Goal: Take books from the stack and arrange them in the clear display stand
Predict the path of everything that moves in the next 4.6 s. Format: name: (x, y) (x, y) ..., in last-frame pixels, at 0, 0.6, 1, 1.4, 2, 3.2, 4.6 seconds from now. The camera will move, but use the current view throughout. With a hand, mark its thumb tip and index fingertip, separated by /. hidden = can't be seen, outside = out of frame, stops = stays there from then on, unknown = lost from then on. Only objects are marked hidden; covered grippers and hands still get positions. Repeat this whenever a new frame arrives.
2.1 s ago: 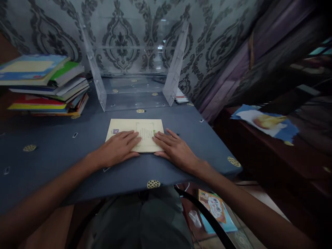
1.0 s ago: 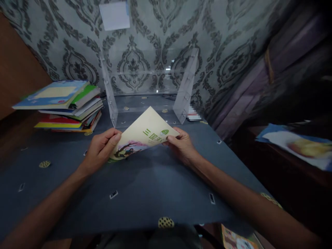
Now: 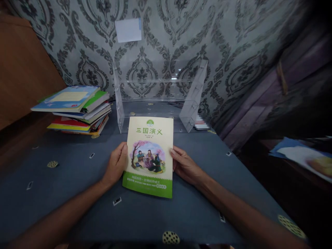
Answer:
cream and green paperback book: (149, 156) (152, 156) (137, 170) (134, 170) (133, 170) stops
left hand: (129, 145)/(131, 154) (134, 149)/(138, 150) (134, 145)/(136, 148) (131, 148)/(135, 146) (128, 150)/(132, 147) (121, 150)/(126, 149) (131, 180)/(144, 171)
right hand: (169, 151)/(159, 148) (171, 151)/(161, 149) (165, 153)/(159, 152) (156, 149)/(149, 142) (165, 178)/(156, 172) (137, 185)/(138, 162) (167, 179)/(160, 165)

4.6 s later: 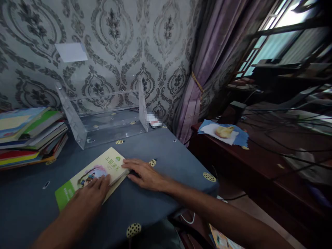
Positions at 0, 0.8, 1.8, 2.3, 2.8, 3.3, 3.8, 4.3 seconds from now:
cream and green paperback book: (93, 180) (100, 181) (103, 175) (105, 172) (104, 167) (106, 178) (105, 180) (97, 163)
left hand: (94, 192)/(110, 178) (108, 170)/(105, 159) unknown
right hand: (128, 177)/(121, 167) (126, 177)/(122, 168) (159, 126)/(158, 123) (127, 163)/(123, 158) (130, 151)/(122, 153) (125, 179)/(113, 178) (129, 168)/(121, 163) (126, 162)/(124, 155)

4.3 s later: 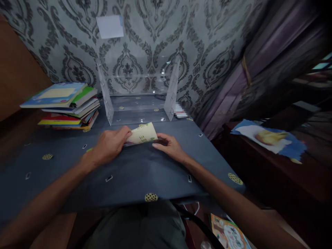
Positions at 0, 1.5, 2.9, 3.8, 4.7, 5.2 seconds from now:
cream and green paperback book: (127, 138) (124, 148) (131, 150) (132, 150) (127, 142) (124, 125)
left hand: (128, 133)/(127, 138) (137, 142)/(137, 146) (133, 165)/(130, 154) (138, 169)/(142, 160) (109, 133)/(114, 133) (96, 111)/(111, 110)
right hand: (152, 143)/(149, 137) (152, 125)/(142, 135) (143, 129)/(136, 132) (141, 140)/(139, 142) (140, 144)/(137, 135) (138, 132)/(137, 130)

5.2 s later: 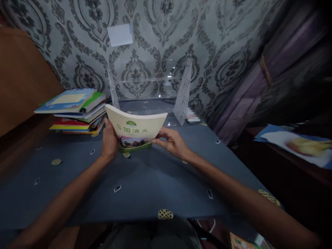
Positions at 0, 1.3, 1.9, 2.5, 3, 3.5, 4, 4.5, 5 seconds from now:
cream and green paperback book: (135, 131) (149, 192) (149, 194) (145, 195) (151, 182) (137, 128) (138, 135) (140, 139) (141, 141)
left hand: (106, 116)/(121, 114) (129, 203)/(129, 181) (129, 194)/(130, 176) outside/(141, 196) (132, 187)/(140, 175) (123, 133)/(128, 139) (121, 131)/(131, 134) (128, 123)/(133, 125) (131, 131)/(132, 128)
right hand: (150, 139)/(148, 137) (162, 176)/(149, 172) (153, 163)/(146, 154) outside/(167, 224) (183, 214)/(173, 179) (151, 140)/(144, 140) (149, 141)/(144, 139) (151, 140)/(146, 137) (141, 127)/(138, 112)

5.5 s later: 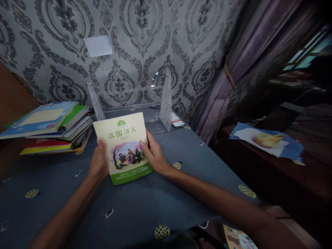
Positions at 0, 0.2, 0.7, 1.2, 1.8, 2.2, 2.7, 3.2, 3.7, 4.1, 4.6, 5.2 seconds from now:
cream and green paperback book: (125, 148) (127, 139) (134, 140) (130, 161) (123, 177) (122, 177) (123, 176) (116, 177) stops
left hand: (100, 135)/(112, 131) (106, 129)/(117, 126) (133, 149)/(132, 141) (115, 133)/(122, 138) (141, 168)/(132, 161) (136, 165)/(133, 167) (133, 162)/(132, 170) (134, 181)/(132, 174) (141, 170)/(138, 164) (141, 164)/(137, 162) stops
right hand: (140, 142)/(142, 125) (145, 133)/(144, 121) (146, 146)/(147, 141) (146, 142)/(141, 145) (142, 147)/(136, 152) (143, 144)/(135, 152) (143, 144)/(135, 154) (141, 145)/(138, 152) (148, 147)/(145, 147) (149, 148)/(145, 147) (148, 157)/(144, 154) (146, 158)/(144, 157)

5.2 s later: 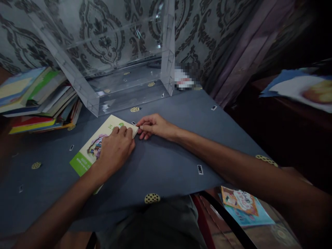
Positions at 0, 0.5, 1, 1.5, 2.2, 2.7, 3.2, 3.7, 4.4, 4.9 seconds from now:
cream and green paperback book: (104, 149) (102, 145) (101, 147) (96, 151) stops
left hand: (132, 138)/(130, 135) (125, 146)/(127, 135) (120, 147)/(126, 141) (118, 156)/(120, 149) (124, 151)/(122, 150) stops
right hand: (139, 129)/(136, 128) (138, 134)/(133, 137) (137, 137)/(129, 138) (127, 142)/(123, 140) (132, 146)/(127, 148) (132, 146)/(127, 148) (130, 149)/(127, 151) (131, 150)/(127, 150) (131, 147)/(131, 152) (133, 151)/(131, 153)

